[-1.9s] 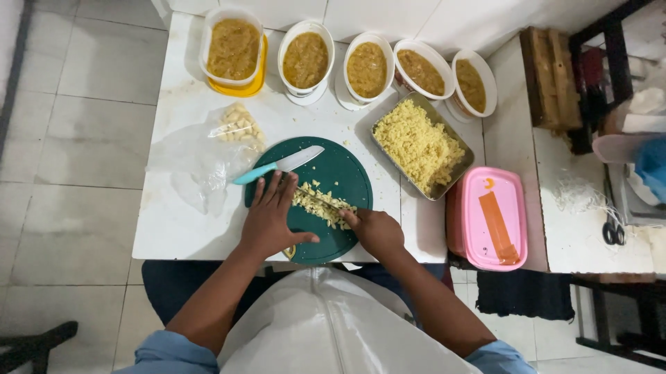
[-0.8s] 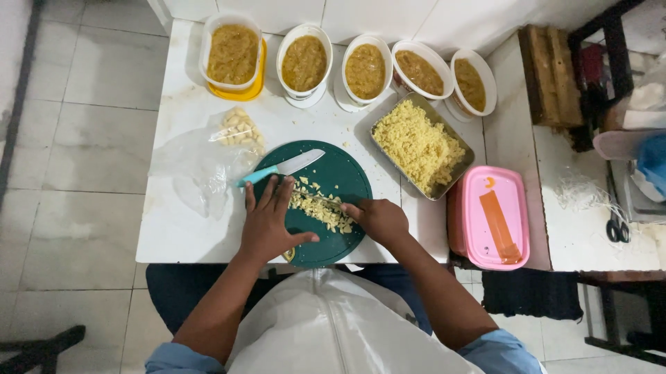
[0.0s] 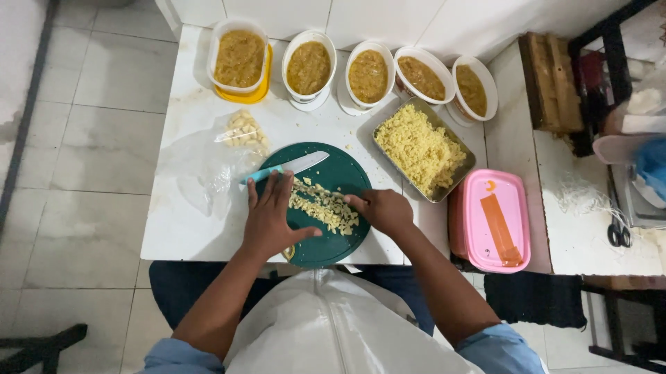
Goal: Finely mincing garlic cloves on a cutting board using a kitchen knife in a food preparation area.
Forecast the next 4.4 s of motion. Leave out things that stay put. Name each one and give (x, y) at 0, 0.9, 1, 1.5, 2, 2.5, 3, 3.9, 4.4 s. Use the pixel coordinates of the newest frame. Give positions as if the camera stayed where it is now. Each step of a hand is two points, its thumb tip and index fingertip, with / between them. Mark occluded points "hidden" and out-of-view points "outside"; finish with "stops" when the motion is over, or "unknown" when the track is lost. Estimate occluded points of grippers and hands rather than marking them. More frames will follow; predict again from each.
large dark-bladed kitchen knife: (327, 194) (330, 208) (329, 210) (327, 213) (326, 203) (326, 196) (329, 191) (331, 190) (338, 180)
left hand: (321, 234)/(292, 172) (320, 252)/(299, 183) (321, 253)/(299, 183) (318, 253)/(293, 185) (321, 244)/(292, 178) (322, 231)/(292, 165) (324, 226)/(299, 163) (326, 225)/(303, 162) (299, 221)/(263, 174)
right hand: (346, 195)/(362, 207) (348, 215)/(359, 225) (348, 215)/(358, 228) (342, 215)/(356, 236) (343, 208)/(358, 226) (343, 200)/(358, 219) (345, 195)/(361, 216) (347, 194)/(362, 205) (356, 186)/(369, 196)

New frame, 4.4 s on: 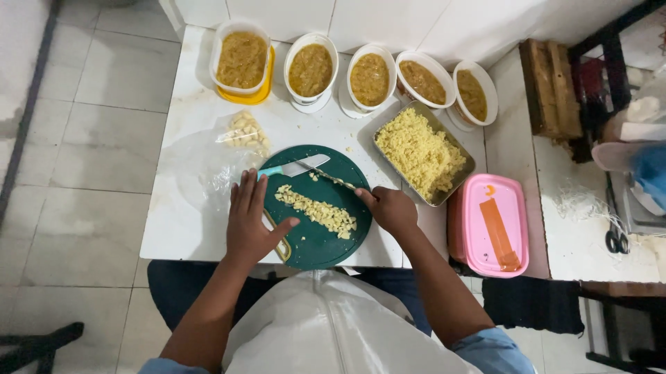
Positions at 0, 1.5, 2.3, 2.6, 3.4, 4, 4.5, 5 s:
large dark-bladed kitchen knife: (339, 182) (351, 214) (310, 239) (323, 226) (327, 217) (328, 216) (323, 216) (327, 211)
left hand: (299, 222)/(265, 175) (309, 216)/(309, 197) (259, 215)/(260, 197) (297, 228)/(286, 201) (329, 255)/(314, 195) (328, 253)/(311, 189) (325, 254)/(306, 193) (325, 245)/(308, 185)
right hand: (357, 188)/(370, 199) (358, 244)/(354, 248) (337, 257)/(337, 268) (348, 241)/(350, 249) (345, 225)/(356, 238) (346, 218)/(360, 241) (340, 218)/(355, 237) (343, 213)/(357, 233)

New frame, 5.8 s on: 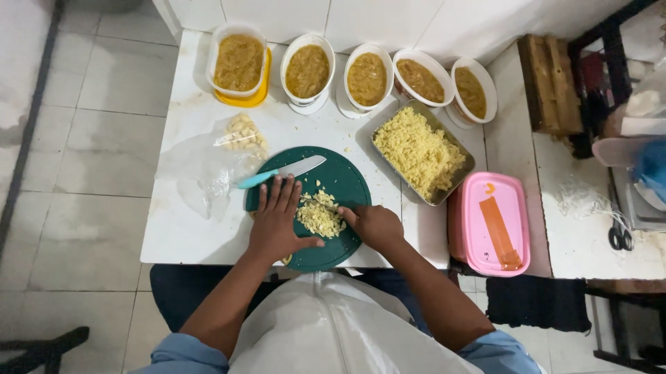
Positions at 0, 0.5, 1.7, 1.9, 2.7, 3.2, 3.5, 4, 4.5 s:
large dark-bladed kitchen knife: (324, 205) (323, 197) (326, 213) (327, 212) (323, 214) (320, 222) (323, 221) (319, 231) (320, 234)
left hand: (326, 243)/(300, 182) (323, 234)/(301, 172) (327, 249)/(304, 187) (326, 247)/(304, 187) (320, 252)/(300, 189) (320, 262)/(300, 200) (323, 263)/(299, 198) (322, 269)/(298, 206) (320, 275)/(294, 212)
right hand: (340, 208)/(357, 225) (339, 198)/(359, 221) (342, 213)/(359, 234) (344, 209)/(360, 232) (340, 212)/(357, 233) (338, 226)/(355, 239) (342, 225)/(360, 244) (340, 233)/(358, 248) (340, 235)/(357, 253)

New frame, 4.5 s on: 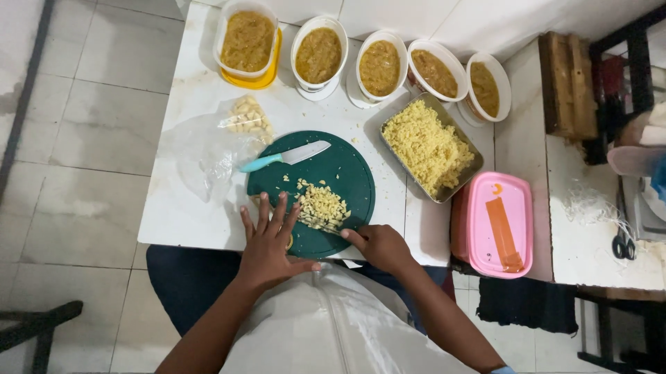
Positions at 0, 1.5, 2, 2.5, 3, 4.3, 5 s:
large dark-bladed kitchen knife: (324, 228) (328, 210) (328, 205) (327, 201) (328, 207) (325, 224) (329, 209)
left hand: (322, 269)/(299, 204) (321, 244)/(304, 185) (326, 236)/(312, 180) (327, 230)/(304, 170) (328, 247)/(306, 181) (321, 267)/(297, 199) (328, 242)/(302, 178)
right hand: (344, 230)/(359, 249) (346, 212)/(362, 233) (345, 208)/(361, 230) (347, 204)/(362, 223) (347, 211)/(360, 229) (346, 227)/(363, 250) (350, 210)/(366, 234)

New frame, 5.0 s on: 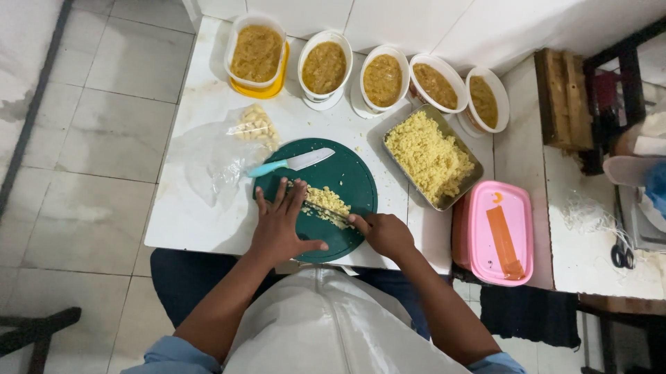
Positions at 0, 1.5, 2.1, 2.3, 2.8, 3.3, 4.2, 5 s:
large dark-bladed kitchen knife: (332, 213) (328, 208) (332, 203) (333, 208) (332, 200) (340, 182) (338, 203) (330, 221)
left hand: (330, 246)/(306, 183) (327, 241)/(302, 180) (327, 236)/(304, 172) (328, 240)/(307, 177) (331, 234)/(307, 171) (332, 221)/(315, 155) (331, 236)/(312, 169) (324, 259)/(302, 190)
right hand: (352, 215)/(367, 239) (345, 210)/(360, 232) (348, 206)/(364, 228) (349, 209)/(361, 230) (349, 203)/(364, 226) (358, 185)/(370, 202) (358, 208)/(369, 232) (346, 222)/(361, 248)

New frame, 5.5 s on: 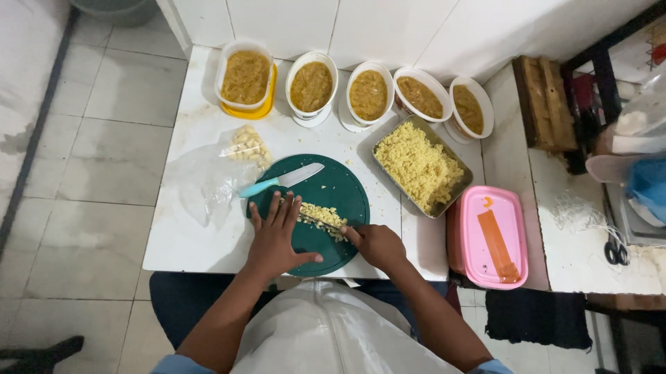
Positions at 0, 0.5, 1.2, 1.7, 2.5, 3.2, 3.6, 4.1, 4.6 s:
large dark-bladed kitchen knife: (327, 224) (328, 224) (325, 224) (325, 229) (326, 232) (325, 228) (324, 238) (326, 224) (326, 215)
left hand: (325, 258)/(300, 196) (326, 257)/(299, 195) (319, 260)/(298, 196) (321, 265)/(299, 202) (324, 271)/(296, 209) (325, 258)/(299, 199) (320, 278)/(292, 213) (324, 256)/(298, 196) (321, 245)/(297, 185)
right hand: (343, 226)/(357, 248) (346, 225)/(362, 251) (341, 227)/(356, 244) (343, 234)/(357, 246) (343, 237)/(360, 251) (340, 228)/(358, 249) (342, 239)/(362, 263) (343, 225)/(358, 249) (342, 217)/(359, 242)

